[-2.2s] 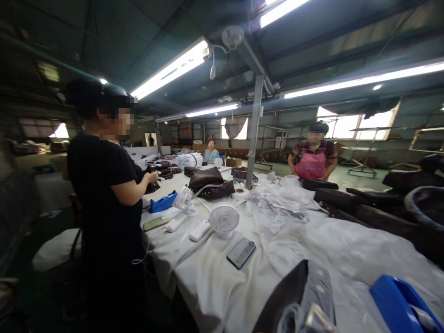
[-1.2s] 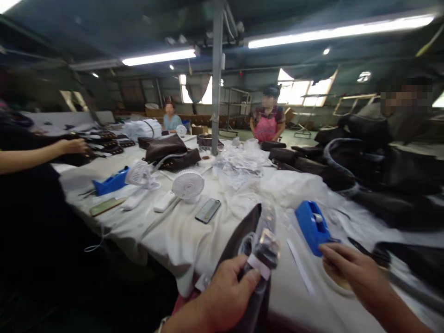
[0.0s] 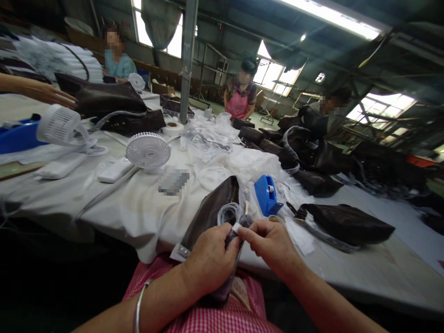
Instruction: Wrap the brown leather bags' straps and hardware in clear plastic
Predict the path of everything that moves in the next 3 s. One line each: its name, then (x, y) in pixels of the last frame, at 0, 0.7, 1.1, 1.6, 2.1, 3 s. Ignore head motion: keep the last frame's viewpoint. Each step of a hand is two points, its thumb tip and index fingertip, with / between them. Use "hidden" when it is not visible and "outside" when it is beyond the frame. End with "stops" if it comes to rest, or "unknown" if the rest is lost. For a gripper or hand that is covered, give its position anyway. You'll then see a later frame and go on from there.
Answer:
brown leather bag with coiled wrapped strap: (215, 222) (220, 221) (225, 221) (223, 234) (226, 230) (217, 231)
left hand: (237, 236)/(235, 245) (233, 237)/(232, 241) (235, 234)/(232, 238) (234, 228)/(235, 231) (221, 228)/(217, 233) (210, 208)/(204, 192)
right hand: (238, 228)/(249, 244) (241, 234)/(250, 249) (239, 230)/(247, 240) (240, 228)/(235, 233) (229, 225)/(224, 230) (229, 244)/(223, 244)

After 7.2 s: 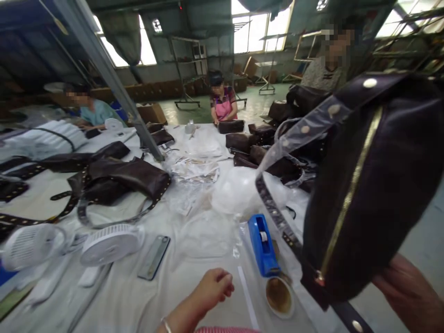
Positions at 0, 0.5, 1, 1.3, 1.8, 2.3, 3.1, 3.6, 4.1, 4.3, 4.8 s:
brown leather bag with studded strap in plastic sleeve: (368, 190) (199, 249) (190, 263) (195, 268) (188, 307) outside hidden outside outside outside outside
left hand: (234, 276)/(234, 284) (145, 262)/(159, 258) (116, 304)/(144, 301) outside/(157, 324) outside unknown
right hand: (358, 242)/(353, 229) (212, 271)/(209, 269) (210, 276)/(207, 272) (214, 279)/(212, 274) (210, 305)/(207, 305) outside unknown

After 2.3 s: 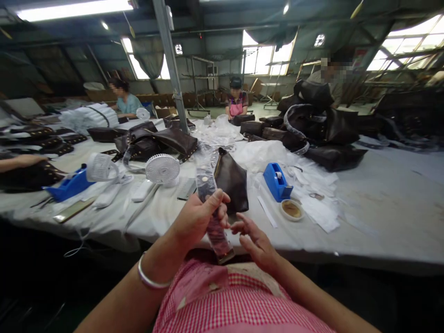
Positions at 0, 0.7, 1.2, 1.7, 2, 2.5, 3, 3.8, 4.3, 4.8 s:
brown leather bag with studded strap in plastic sleeve: (229, 183) (248, 197) (238, 183) (232, 176) (230, 173) (232, 175) (242, 182) (242, 176) (244, 174) (239, 196)
left hand: (225, 193)/(228, 203) (246, 259)/(257, 215) (262, 271)/(265, 211) (251, 218)/(249, 223) (243, 209)/(242, 220) (249, 214)/(256, 221) (257, 265)/(267, 260) (223, 191)/(231, 193) unknown
right hand: (242, 238)/(240, 215) (251, 260)/(245, 227) (266, 234)/(252, 212) (270, 210)/(259, 206) (258, 206)/(252, 200) (252, 192)/(243, 200) unknown

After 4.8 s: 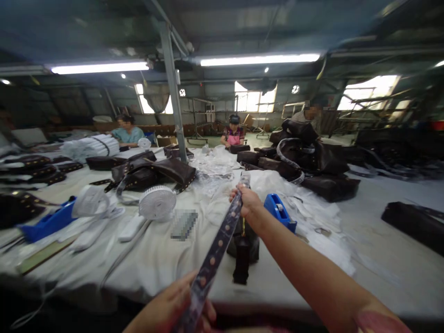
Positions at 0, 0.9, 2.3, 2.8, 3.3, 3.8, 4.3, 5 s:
brown leather bag with studded strap in plastic sleeve: (243, 239) (230, 229) (248, 227) (247, 241) (245, 253) (241, 250) (240, 235) (241, 233)
right hand: (237, 182)/(239, 188) (211, 234)/(211, 231) (242, 180)/(238, 183) (256, 174)/(248, 178) (243, 190)/(230, 200) (241, 201)/(221, 210) (248, 245)/(241, 235) (257, 227)/(254, 236)

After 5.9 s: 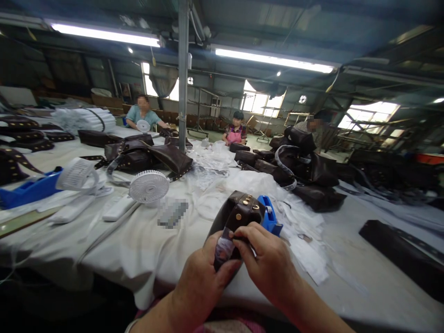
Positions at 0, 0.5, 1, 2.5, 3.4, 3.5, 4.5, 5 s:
brown leather bag with studded strap in plastic sleeve: (234, 227) (234, 225) (237, 226) (231, 235) (241, 237) (238, 242) (242, 215) (244, 217)
left hand: (234, 259)/(229, 234) (237, 257)/(228, 227) (229, 250)/(227, 219) (225, 264)/(218, 261) unknown
right hand: (240, 240)/(237, 242) (244, 230)/(243, 242) (257, 209)/(255, 216) (246, 190)/(239, 190) (234, 212)/(224, 204) (243, 198)/(232, 188) (233, 234)/(224, 228) (241, 208)/(234, 204)

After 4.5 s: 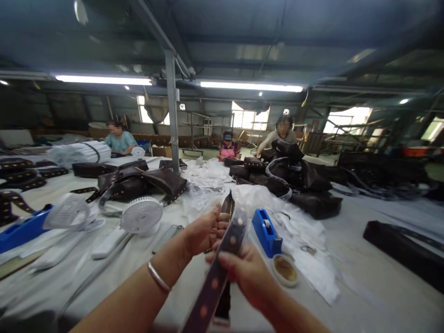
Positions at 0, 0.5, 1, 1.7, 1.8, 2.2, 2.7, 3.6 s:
brown leather bag with studded strap in plastic sleeve: (228, 236) (233, 237) (231, 231) (231, 230) (233, 234) (233, 276) (235, 269) (240, 252)
right hand: (218, 259)/(212, 253) (228, 228)/(223, 225) (208, 274)/(202, 294) (227, 283)/(225, 282) (226, 280)/(224, 283) outside (243, 315)/(238, 320) (242, 267)/(239, 278)

